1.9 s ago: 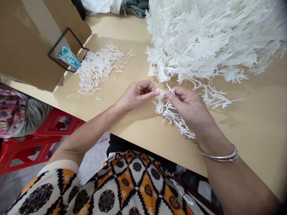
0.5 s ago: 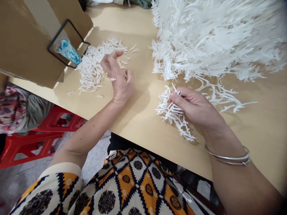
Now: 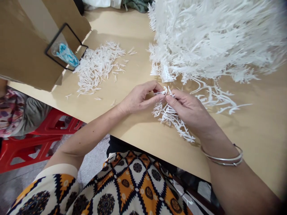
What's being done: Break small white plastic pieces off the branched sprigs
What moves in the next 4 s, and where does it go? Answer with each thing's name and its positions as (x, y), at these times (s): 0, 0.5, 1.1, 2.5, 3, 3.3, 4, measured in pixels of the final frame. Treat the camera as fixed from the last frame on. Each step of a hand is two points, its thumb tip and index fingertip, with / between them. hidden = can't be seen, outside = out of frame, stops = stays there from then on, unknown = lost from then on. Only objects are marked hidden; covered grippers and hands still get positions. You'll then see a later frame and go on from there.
white branched plastic sprig: (172, 115) (172, 115) (183, 116) (180, 114) (179, 115) (177, 115) (178, 110)
left hand: (168, 97)/(164, 96) (167, 95)/(158, 99) (150, 77)/(144, 86) (146, 80)/(148, 78) (169, 104)/(165, 101) (169, 101)/(161, 103) (165, 99)/(157, 104)
right hand: (163, 98)/(169, 106) (163, 99)/(171, 107) (172, 98)/(182, 107) (170, 95)/(171, 103) (169, 96)/(181, 105) (168, 96)/(181, 105) (171, 87)/(177, 97)

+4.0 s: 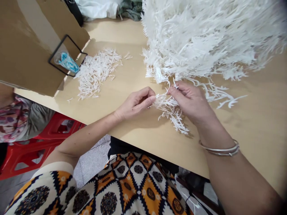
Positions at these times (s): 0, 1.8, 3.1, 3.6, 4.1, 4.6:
white branched plastic sprig: (171, 108) (172, 104) (165, 105) (164, 105) (164, 107) (165, 110)
left hand: (158, 99)/(152, 103) (154, 96)/(147, 98) (155, 97)/(152, 96) (154, 90)/(152, 92) (160, 100)/(156, 91) (160, 99)/(153, 97)
right hand: (164, 87)/(170, 96) (161, 86)/(163, 91) (162, 92)/(166, 90) (158, 97)/(159, 92) (154, 99)/(160, 98) (154, 100)/(158, 98)

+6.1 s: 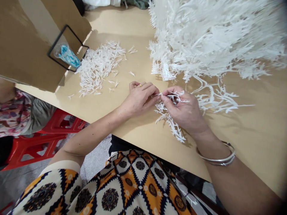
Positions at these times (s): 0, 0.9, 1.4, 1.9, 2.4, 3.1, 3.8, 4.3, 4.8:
white branched plastic sprig: (169, 112) (167, 113) (178, 104) (176, 107) (171, 108) (170, 105) (169, 109) (174, 110) (174, 105)
left hand: (162, 96)/(155, 97) (164, 97)/(155, 102) (164, 92)/(157, 99) (116, 69)/(107, 63) (132, 75)/(130, 69) (160, 87)/(154, 91) (160, 94)/(157, 93) (165, 102)/(160, 104) (129, 71)/(113, 54)
right hand: (162, 97)/(162, 97) (167, 99)/(165, 99) (178, 87)/(180, 88) (170, 90)/(175, 90) (165, 92)/(166, 93) (169, 87)/(169, 89) (164, 94)/(169, 95) (171, 90)/(173, 90) (170, 90)/(179, 88)

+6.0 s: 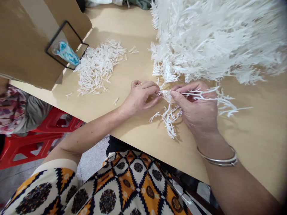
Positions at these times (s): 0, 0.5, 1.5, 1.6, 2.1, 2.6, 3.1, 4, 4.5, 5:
white branched plastic sprig: (170, 108) (168, 107) (178, 106) (178, 107) (169, 109) (175, 103) (173, 101) (168, 103) stops
left hand: (159, 96)/(158, 96) (162, 91)/(158, 89) (163, 106)/(157, 110) (159, 97)/(153, 102) (167, 97)/(160, 93) (162, 101)/(155, 103) (127, 82)/(125, 82) (165, 93)/(161, 94) (166, 91)/(156, 93) (166, 94)/(158, 92)
right hand: (169, 94)/(179, 93) (166, 94)/(176, 95) (180, 87)/(187, 89) (179, 87)/(188, 88) (167, 95)/(176, 95) (175, 84)/(184, 86) (173, 87)/(181, 87) (170, 93)/(174, 88) (163, 99)/(167, 87) (165, 93)/(167, 89)

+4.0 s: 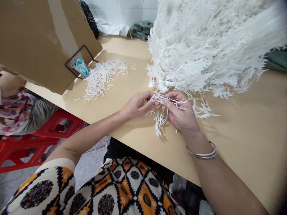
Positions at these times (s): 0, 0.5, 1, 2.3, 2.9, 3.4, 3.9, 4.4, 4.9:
white branched plastic sprig: (161, 110) (160, 113) (161, 112) (162, 115) (163, 115) (162, 116) (167, 111) (161, 113) (161, 115)
left hand: (158, 101)/(156, 103) (159, 100)/(152, 102) (159, 102)/(154, 101) (158, 101)/(154, 102) (151, 90)/(146, 94) (161, 104)/(155, 105) (162, 112)/(153, 114) (146, 91)/(144, 85) (156, 106)/(154, 102)
right hand: (161, 101)/(166, 98) (157, 107)/(160, 97) (159, 102)/(161, 99) (159, 101)/(159, 103) (162, 101)/(162, 103) (160, 102)/(159, 103) (170, 94)/(170, 96) (165, 99)/(165, 95) (157, 103)/(161, 99)

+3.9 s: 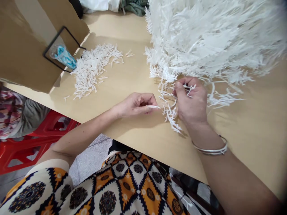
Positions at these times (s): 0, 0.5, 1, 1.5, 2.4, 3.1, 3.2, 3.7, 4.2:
white branched plastic sprig: (170, 105) (164, 108) (163, 110) (162, 111) (162, 109) (162, 113) (161, 113) (165, 115) (163, 115)
left hand: (165, 108)/(154, 109) (145, 82)/(142, 74) (157, 99)/(155, 95) (154, 90)/(150, 92) (158, 93)/(153, 93) (122, 66)/(115, 60) (123, 66)/(109, 54) (161, 97)/(157, 95) (161, 98)/(153, 96)
right hand: (174, 83)/(173, 86) (168, 90)/(168, 86) (159, 96)/(163, 91) (157, 97)/(159, 95) (157, 96)/(162, 88) (156, 100)/(165, 95) (157, 100)/(164, 96) (159, 100)/(169, 91) (156, 101)/(166, 93)

